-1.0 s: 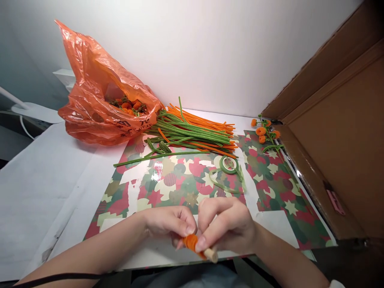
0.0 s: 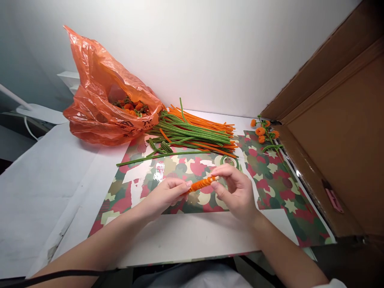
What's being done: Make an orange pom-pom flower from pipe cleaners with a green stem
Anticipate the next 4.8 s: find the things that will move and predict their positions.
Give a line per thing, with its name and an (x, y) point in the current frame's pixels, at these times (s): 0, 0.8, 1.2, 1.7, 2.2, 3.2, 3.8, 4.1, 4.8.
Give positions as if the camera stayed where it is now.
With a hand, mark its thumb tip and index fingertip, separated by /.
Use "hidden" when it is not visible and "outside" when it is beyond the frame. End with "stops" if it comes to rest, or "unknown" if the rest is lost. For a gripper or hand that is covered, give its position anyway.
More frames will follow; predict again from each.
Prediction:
coiled orange pipe cleaner: (201, 184) (198, 183) (199, 167) (201, 169) (201, 171) (201, 171) (200, 172) (200, 175) (195, 193)
thin wooden stick: (201, 184) (198, 183) (199, 167) (201, 169) (201, 171) (201, 171) (200, 172) (200, 175) (194, 193)
left hand: (194, 183)/(182, 200) (189, 179)/(182, 193) (179, 168)/(177, 164) (180, 172)/(179, 170) (175, 174)/(182, 173) (178, 171)/(178, 173) (182, 173)/(179, 181) (188, 176)/(183, 186) (195, 191)/(189, 200)
right hand: (213, 182)/(210, 179) (210, 183)/(206, 184) (220, 170)/(219, 167) (222, 169)/(220, 165) (221, 166)/(221, 170) (221, 166)/(223, 179) (219, 169)/(219, 177) (217, 172)/(214, 177) (203, 193)/(199, 196)

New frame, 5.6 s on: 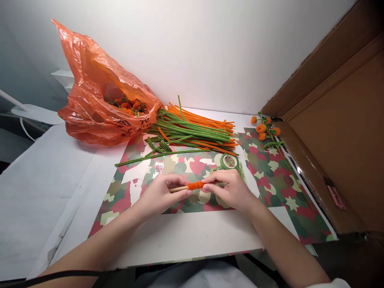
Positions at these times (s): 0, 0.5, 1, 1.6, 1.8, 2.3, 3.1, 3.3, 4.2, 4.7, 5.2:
coiled orange pipe cleaner: (196, 186) (196, 185) (196, 185) (194, 194) (195, 195) (195, 195) (193, 199) (193, 198) (193, 195) (197, 187) (199, 180)
thin wooden stick: (185, 187) (191, 186) (193, 186) (194, 194) (195, 195) (195, 195) (193, 199) (193, 198) (193, 195) (197, 187) (199, 180)
left hand: (193, 191)/(191, 192) (189, 187)/(183, 197) (188, 189)/(185, 195) (192, 196)/(183, 209) (194, 196)/(182, 211) (192, 193)/(180, 209) (193, 196)/(182, 214) (192, 195)/(181, 212) (192, 193)/(182, 209) (188, 188)/(181, 198) (183, 181)/(180, 183)
right hand: (204, 185)/(201, 187) (205, 185)/(201, 188) (205, 184)/(202, 188) (202, 197)/(200, 196) (203, 198)/(201, 198) (202, 199)/(200, 197) (205, 203)/(197, 202) (206, 200)/(195, 200) (208, 195)/(197, 195) (208, 188)/(202, 187) (215, 179)/(212, 187)

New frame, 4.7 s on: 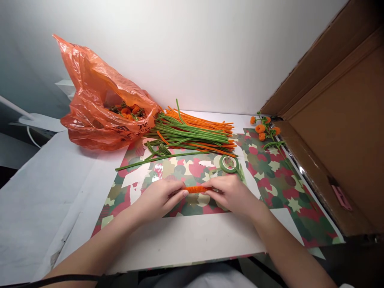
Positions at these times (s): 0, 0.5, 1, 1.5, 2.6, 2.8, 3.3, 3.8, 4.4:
coiled orange pipe cleaner: (196, 190) (197, 183) (200, 186) (201, 187) (198, 185) (198, 186) (197, 186) (195, 189) (194, 198)
thin wooden stick: (196, 190) (197, 183) (200, 186) (203, 187) (198, 185) (198, 186) (197, 186) (195, 189) (194, 198)
left hand: (186, 191)/(180, 201) (181, 184)/(178, 186) (182, 186)/(182, 186) (176, 192)/(184, 192) (180, 185)/(183, 186) (182, 187)/(181, 189) (182, 184)/(182, 190) (185, 187)/(181, 200) (192, 194)/(181, 207)
right hand: (206, 190)/(201, 190) (214, 181)/(211, 189) (214, 183)/(222, 196) (217, 176)/(223, 196) (212, 179)/(218, 194) (210, 181)/(216, 194) (207, 183)/(210, 195) (206, 187)/(209, 197) (201, 199)/(209, 206)

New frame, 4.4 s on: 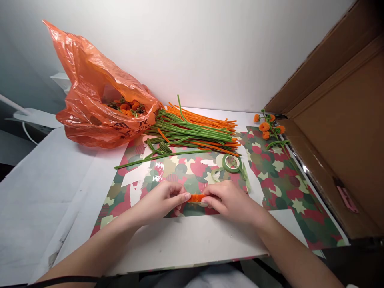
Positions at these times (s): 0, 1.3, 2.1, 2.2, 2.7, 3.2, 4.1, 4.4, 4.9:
coiled orange pipe cleaner: (196, 198) (195, 203) (197, 199) (198, 200) (200, 203) (199, 200) (198, 195) (196, 185) (195, 189)
thin wooden stick: (196, 198) (195, 203) (198, 198) (199, 199) (200, 203) (201, 200) (202, 195) (199, 186) (200, 191)
left hand: (194, 195)/(183, 208) (200, 200)/(186, 210) (198, 194)/(190, 204) (199, 195)/(191, 204) (199, 201)/(194, 209) (198, 199)/(192, 197) (198, 190)/(192, 191) (187, 187)/(187, 184) (193, 192)/(187, 194)
right hand: (203, 199)/(212, 207) (197, 204)/(204, 210) (198, 200)/(204, 206) (199, 202)/(203, 205) (201, 206)/(202, 205) (207, 202)/(204, 207) (209, 196)/(206, 202) (213, 187)/(210, 190) (203, 187)/(206, 192)

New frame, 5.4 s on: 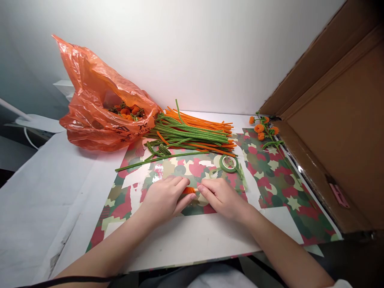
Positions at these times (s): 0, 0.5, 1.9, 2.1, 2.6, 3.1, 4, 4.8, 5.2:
coiled orange pipe cleaner: (188, 190) hidden hidden hidden hidden hidden (133, 164) (131, 165) (141, 167)
thin wooden stick: (196, 190) (196, 192) hidden (249, 139) (242, 152) (242, 156) stops
long green pipe cleaner: (163, 158) (163, 158) (163, 158) (163, 158) (163, 158) (162, 158) (200, 174) (185, 207) (180, 218)
left hand: (193, 193)/(186, 190) (192, 193)/(183, 200) (178, 179)/(171, 191) (179, 179)/(172, 192) (178, 169)/(173, 185) (170, 162)/(169, 175) (138, 155)/(132, 162) (135, 156)/(129, 163) (139, 156)/(140, 165)

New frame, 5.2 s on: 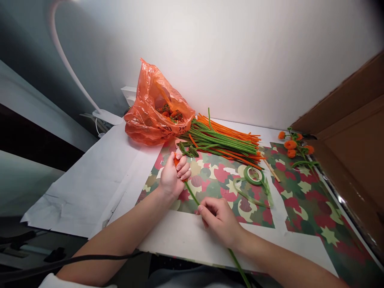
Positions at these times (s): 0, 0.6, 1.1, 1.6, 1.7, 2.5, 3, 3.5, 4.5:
coiled orange pipe cleaner: (176, 162) (189, 170) (184, 168) (181, 166) (183, 168) (197, 178) (206, 180) (209, 194) (208, 167)
long green pipe cleaner: (206, 214) (207, 223) (201, 213) (195, 199) (196, 194) (211, 184) (218, 179) (217, 192) (224, 167)
left hand: (175, 152)/(177, 159) (188, 158)/(191, 169) (182, 156)/(186, 165) (180, 155)/(183, 164) (182, 156)/(186, 166) (173, 152)/(179, 160) (185, 156)/(190, 167) (203, 165)/(203, 178) (198, 158)/(196, 157)
right hand: (198, 208)/(200, 220) (195, 198)/(195, 210) (193, 210)/(199, 220) (193, 213)/(197, 222) (195, 209)/(198, 220) (222, 186)/(212, 181) (234, 169)/(227, 168) (230, 171)/(224, 170) (247, 163)/(242, 165)

